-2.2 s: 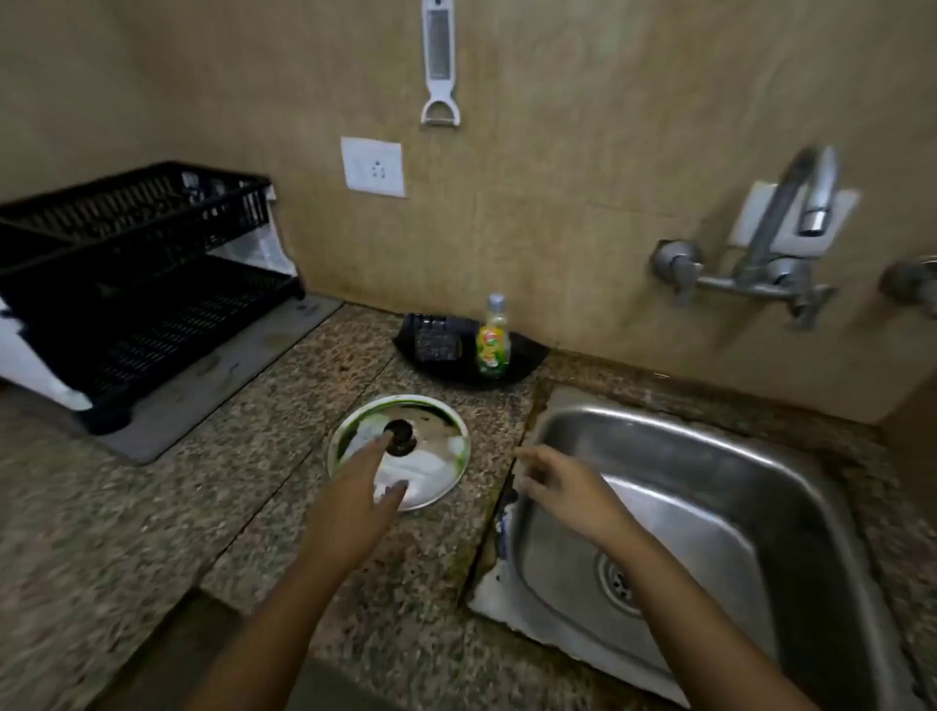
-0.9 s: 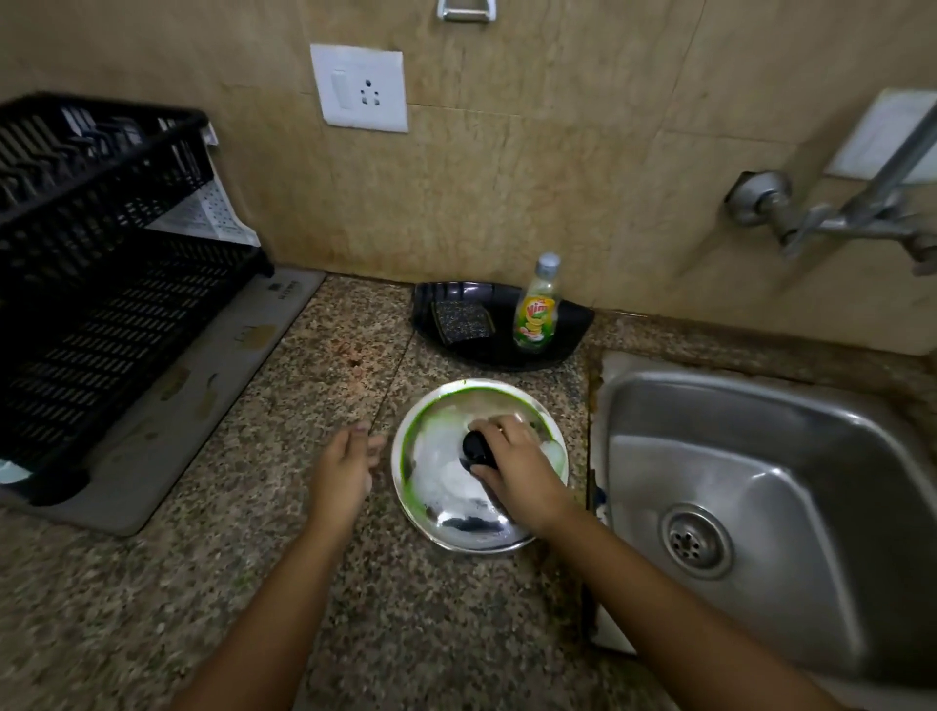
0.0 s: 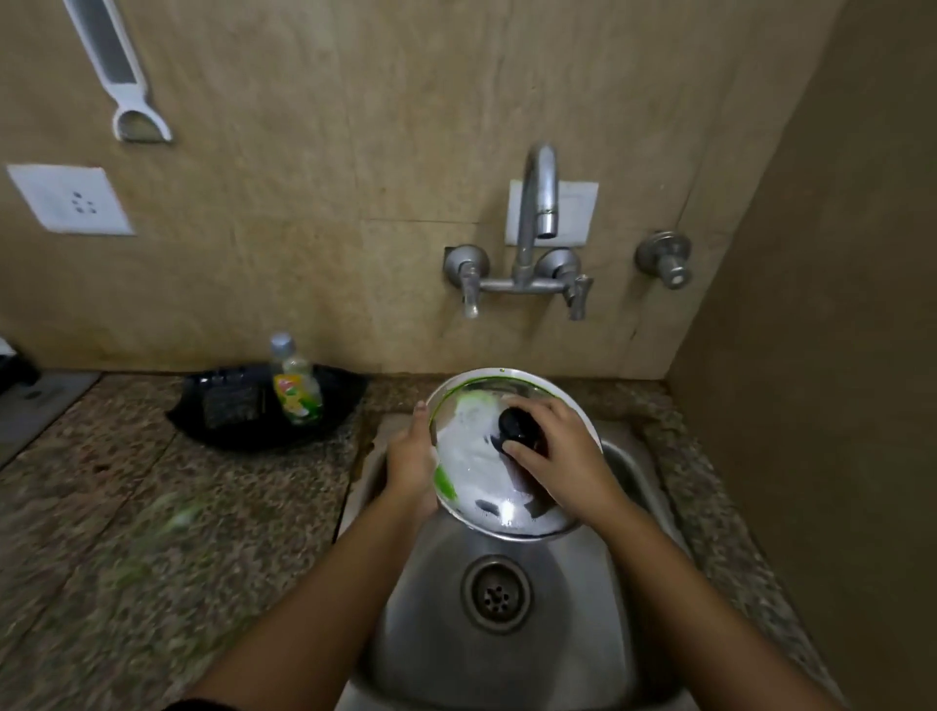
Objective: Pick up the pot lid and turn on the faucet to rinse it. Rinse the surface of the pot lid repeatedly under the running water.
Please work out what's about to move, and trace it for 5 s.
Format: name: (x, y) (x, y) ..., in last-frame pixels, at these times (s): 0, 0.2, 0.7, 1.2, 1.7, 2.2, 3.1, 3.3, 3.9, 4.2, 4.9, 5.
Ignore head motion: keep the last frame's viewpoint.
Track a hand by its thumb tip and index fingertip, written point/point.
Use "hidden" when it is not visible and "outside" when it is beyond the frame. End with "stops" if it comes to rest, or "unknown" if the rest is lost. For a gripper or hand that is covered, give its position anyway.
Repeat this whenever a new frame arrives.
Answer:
steel pot lid with black knob: (511, 452) (529, 434) (524, 405) (510, 404) (510, 408) (550, 421) (532, 427) (526, 442) (516, 420) (512, 441) (519, 436) (510, 449)
left hand: (425, 404)/(452, 424) (443, 382)/(466, 414) (436, 361)/(459, 388) (424, 363)/(446, 386) (424, 372)/(447, 397) (459, 364)/(485, 391) (469, 363)/(480, 397) (484, 360)/(487, 392) (455, 364)/(465, 391) (473, 368)/(486, 378) (480, 375)/(486, 389) (484, 364)/(485, 389)
right hand: (505, 445)/(504, 405) (567, 381)/(564, 367) (566, 277)/(565, 304) (579, 287)/(568, 299) (538, 391)/(542, 360) (482, 389)/(484, 353) (551, 369)/(555, 338) (500, 350)/(499, 355) (513, 332)/(504, 329) (481, 353)/(461, 341) (506, 339)/(497, 338) (477, 352)/(465, 342)

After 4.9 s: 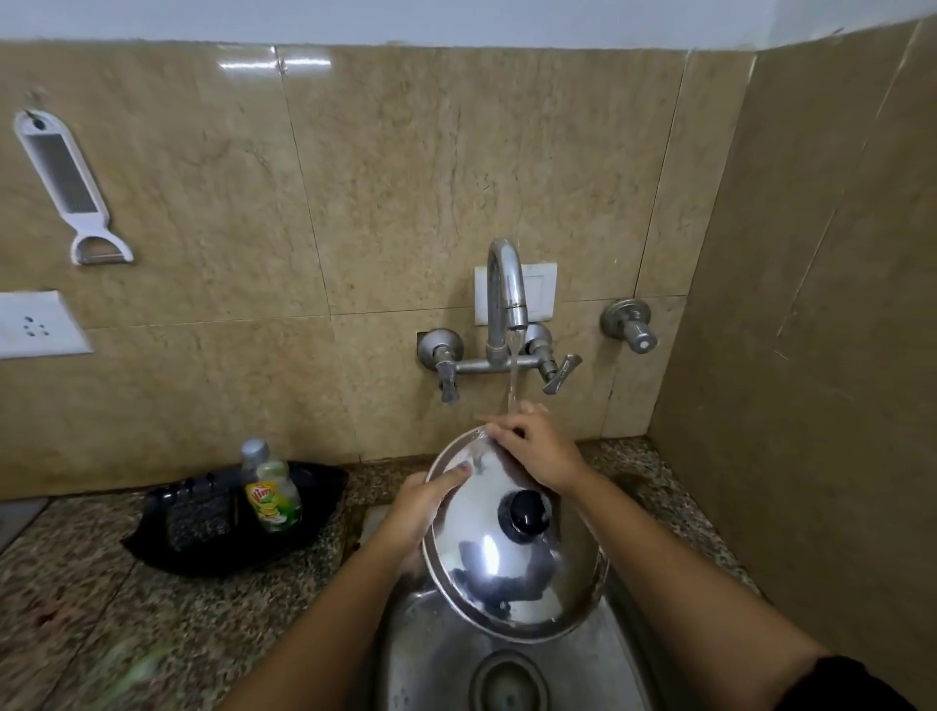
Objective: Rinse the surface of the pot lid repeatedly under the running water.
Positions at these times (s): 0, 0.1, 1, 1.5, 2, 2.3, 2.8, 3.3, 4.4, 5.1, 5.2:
steel pot lid with black knob: (515, 531) (509, 548) (501, 495) (477, 477) (509, 503) (496, 519) (495, 527) (529, 523) (511, 565) (528, 572) (529, 562)
left hand: (467, 465)/(474, 477) (470, 454)/(473, 478) (428, 454)/(442, 487) (391, 449)/(418, 471) (419, 464)/(448, 487) (406, 468)/(442, 488) (412, 497)/(449, 507) (434, 486)/(470, 505) (468, 540)/(464, 527) (486, 514)/(486, 507) (481, 514)/(477, 511)
right hand: (489, 423)/(479, 421) (462, 441)/(448, 431) (539, 459)/(536, 430) (528, 473)/(541, 433) (507, 580)/(467, 539) (540, 532)/(516, 502) (544, 522)/(541, 519) (449, 511)/(451, 460) (455, 491)/(434, 464) (469, 474)/(460, 472) (495, 456)/(493, 465)

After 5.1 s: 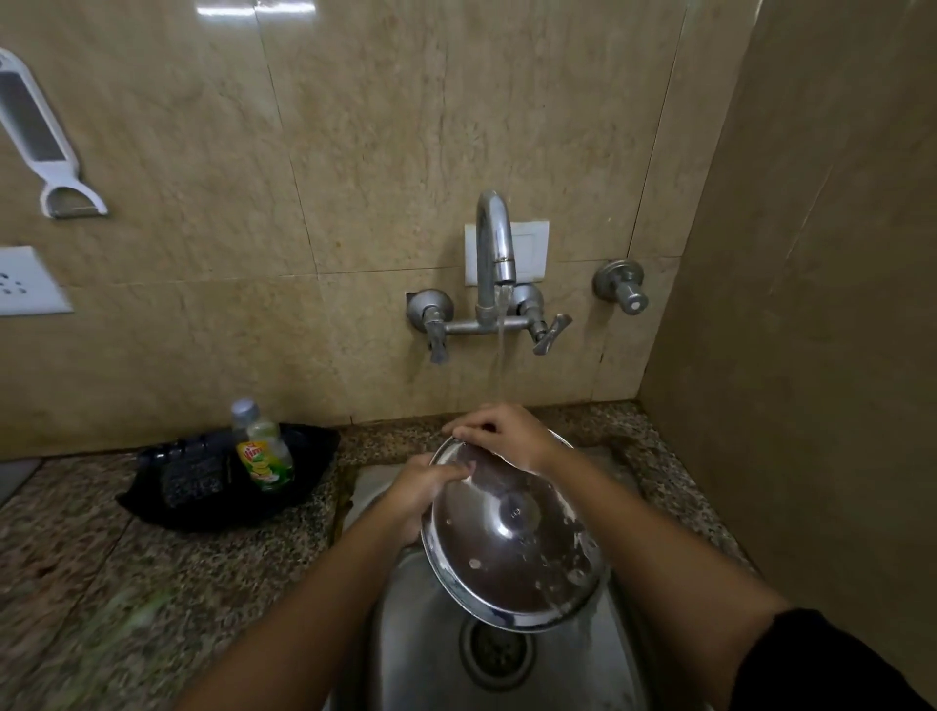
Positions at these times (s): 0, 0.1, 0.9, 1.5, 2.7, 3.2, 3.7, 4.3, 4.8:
steel pot lid with black knob: (514, 525) (515, 515) (514, 504) (512, 504) (502, 517) (491, 498) (481, 471) (484, 485) (494, 487)
left hand: (474, 470)/(474, 465) (468, 470)/(465, 468) (474, 450)/(478, 443) (467, 456)/(472, 454) (453, 469)/(457, 466) (429, 457)/(443, 466) (396, 437)/(425, 457) (395, 453)/(430, 466) (402, 451)/(436, 473)
right hand: (457, 432)/(448, 431) (483, 415)/(481, 424) (465, 409)/(461, 406) (497, 400)/(489, 401) (488, 410)/(482, 406) (552, 423)/(544, 422) (509, 504)/(508, 451) (515, 499)/(507, 445) (495, 531)/(473, 478)

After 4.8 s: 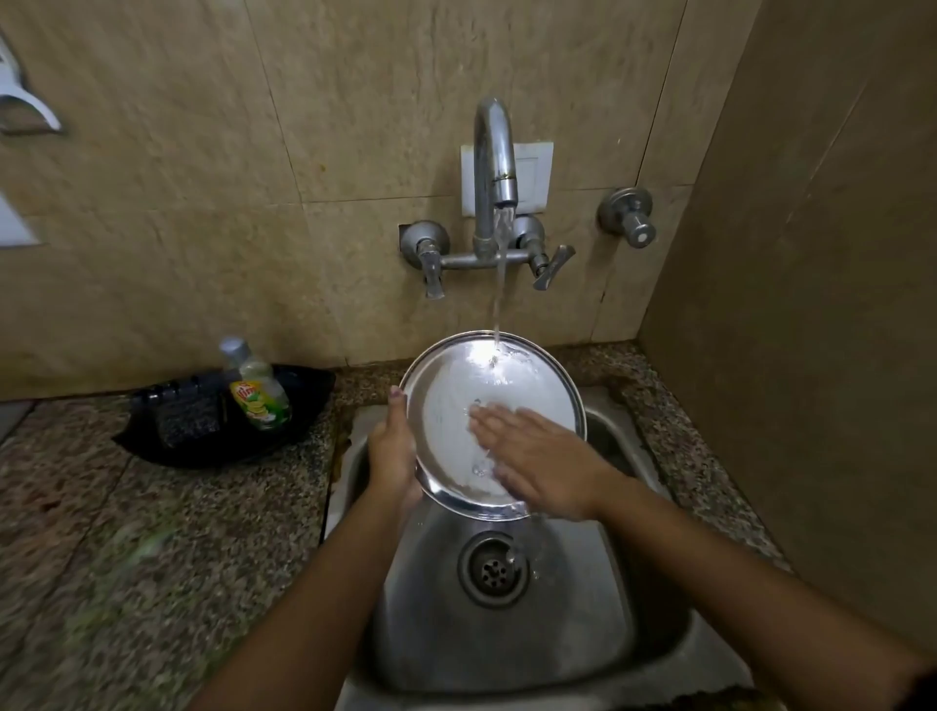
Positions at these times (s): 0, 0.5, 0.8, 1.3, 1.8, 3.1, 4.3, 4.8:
steel pot lid with black knob: (492, 424) (516, 424) (496, 441) (497, 453) (500, 435) (503, 427) (506, 416) (497, 406)
left hand: (399, 389)/(434, 410) (421, 389)/(454, 405) (422, 393)/(446, 411) (451, 398)/(457, 413) (466, 377)/(466, 380) (460, 374)/(469, 383) (425, 364)/(451, 384) (415, 364)/(443, 382)
right hand: (493, 465)/(471, 414) (459, 455)/(443, 403) (546, 420)/(529, 375) (502, 349)/(489, 357) (504, 338)/(497, 342) (502, 324)/(494, 331) (492, 370)/(513, 324) (527, 458)/(485, 426)

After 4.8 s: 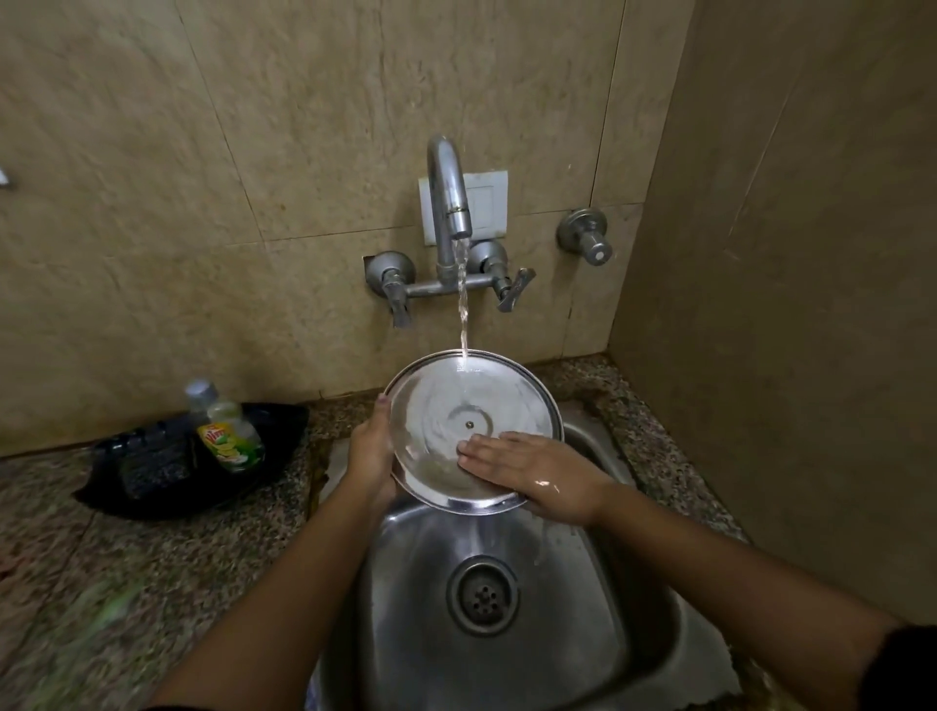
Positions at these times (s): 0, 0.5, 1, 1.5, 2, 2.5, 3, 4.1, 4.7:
steel pot lid with black knob: (471, 430) (471, 419) (472, 424) (462, 432) (461, 415) (471, 421) (477, 441) (488, 393) (477, 428)
left hand: (386, 394)/(416, 410) (357, 399)/(381, 401) (408, 382)/(424, 395) (401, 371)/(414, 400) (396, 370)/(416, 379) (415, 373)/(426, 390) (435, 383)/(440, 398) (414, 364)/(433, 383) (393, 388)/(412, 416)
right hand: (504, 481)/(459, 451) (527, 362)/(512, 378) (523, 351)/(522, 374) (464, 338)/(446, 325) (486, 329)/(471, 313) (490, 330)/(478, 321) (461, 344)/(456, 337) (562, 374)/(554, 360) (541, 375)/(528, 377)

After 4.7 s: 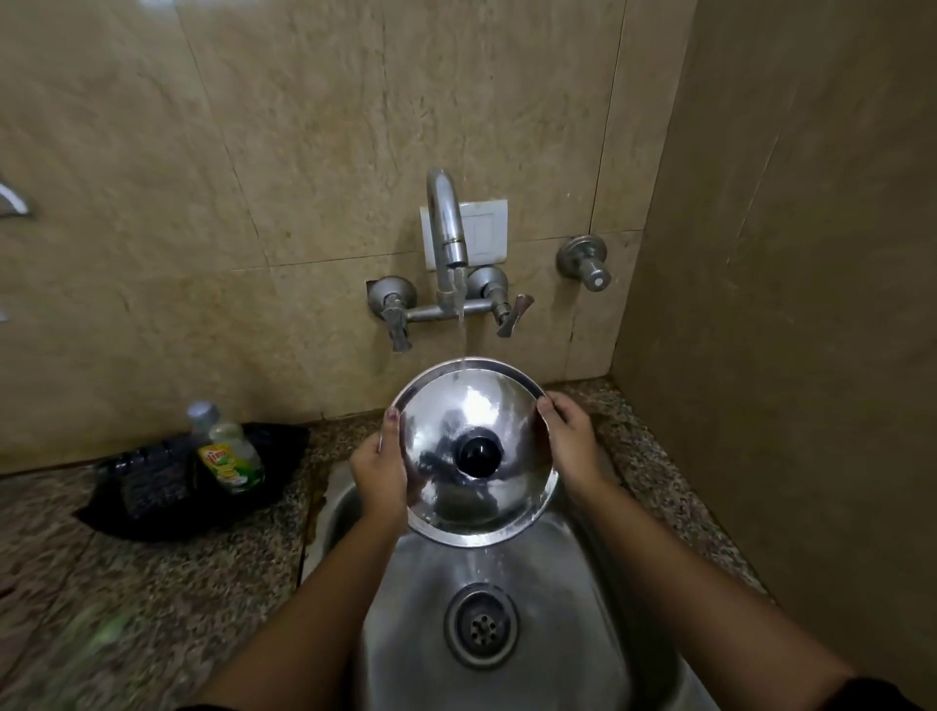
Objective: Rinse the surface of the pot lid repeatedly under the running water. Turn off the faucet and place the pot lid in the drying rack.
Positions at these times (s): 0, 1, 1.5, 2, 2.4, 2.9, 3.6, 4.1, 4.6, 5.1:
steel pot lid with black knob: (474, 453) (475, 464) (457, 446) (443, 446) (488, 442) (463, 421) (409, 433) (408, 445) (401, 448) (19, 417)
left hand: (391, 412)/(410, 440) (383, 423)/(429, 439) (369, 412)/(405, 429) (349, 430)/(393, 466) (402, 437)/(419, 437) (377, 407)/(395, 420) (312, 406)/(334, 424) (306, 449)/(333, 449) (274, 478)/(295, 457) outside
right hand: (539, 401)/(525, 402) (508, 391)/(505, 382) (488, 509)/(479, 441) (479, 418)/(470, 421) (550, 408)/(534, 411) (523, 335)/(527, 323) (509, 349)/(498, 349) (491, 407)/(475, 402) (486, 388)/(468, 397) (150, 386)/(124, 376)

